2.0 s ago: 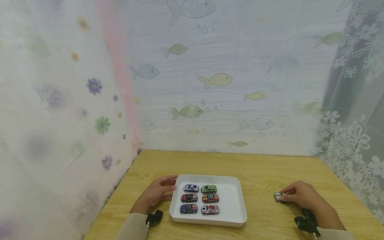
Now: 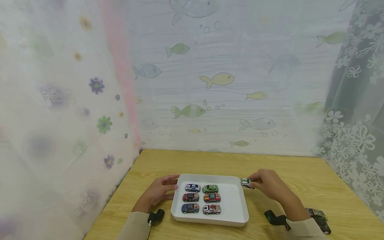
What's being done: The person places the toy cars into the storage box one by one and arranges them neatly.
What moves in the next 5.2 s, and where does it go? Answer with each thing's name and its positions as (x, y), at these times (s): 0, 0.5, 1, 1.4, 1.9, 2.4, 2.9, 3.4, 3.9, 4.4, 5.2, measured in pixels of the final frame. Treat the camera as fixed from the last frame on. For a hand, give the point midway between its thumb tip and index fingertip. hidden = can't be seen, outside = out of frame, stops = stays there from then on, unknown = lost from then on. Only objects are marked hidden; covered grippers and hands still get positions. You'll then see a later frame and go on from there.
white, green and blue toy car: (247, 183) (235, 182) (229, 185) (229, 189) (229, 190) stops
right hand: (246, 184) (235, 183) (229, 186) (229, 188) (228, 189) (229, 191) (235, 186) (253, 189) (280, 196) (302, 201) (312, 210)

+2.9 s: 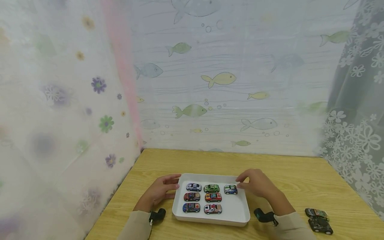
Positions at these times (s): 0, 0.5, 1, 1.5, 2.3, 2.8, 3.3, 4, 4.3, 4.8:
black and green toy race car: (316, 213) (316, 213) (316, 213) (316, 213) (316, 213) (317, 213) (312, 211) (299, 198) (291, 194) (277, 188)
right hand: (236, 184) (253, 187) (280, 195) (302, 200) (312, 209) (313, 211) (309, 206) (297, 195) (290, 191) (276, 186)

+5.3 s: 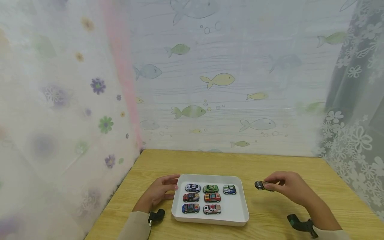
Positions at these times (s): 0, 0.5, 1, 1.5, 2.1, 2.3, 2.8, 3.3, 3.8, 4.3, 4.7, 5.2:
black and green toy race car: (263, 186) (252, 182) (242, 184) (236, 187) (232, 193) (232, 195) (233, 199) stops
right hand: (263, 184) (251, 181) (241, 182) (234, 186) (229, 192) (229, 194) (230, 198) (230, 199) (232, 194) (243, 188) (255, 190) (277, 195)

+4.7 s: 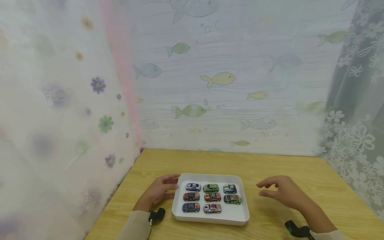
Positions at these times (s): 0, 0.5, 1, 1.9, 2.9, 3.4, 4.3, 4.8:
dark camouflage toy car: (321, 225) (321, 225) (321, 225) (320, 225) (311, 212) (302, 202) (273, 190) (258, 193)
right hand: (255, 190) (278, 194) (295, 200) (311, 219) (303, 206) (293, 196) (267, 188) (251, 193)

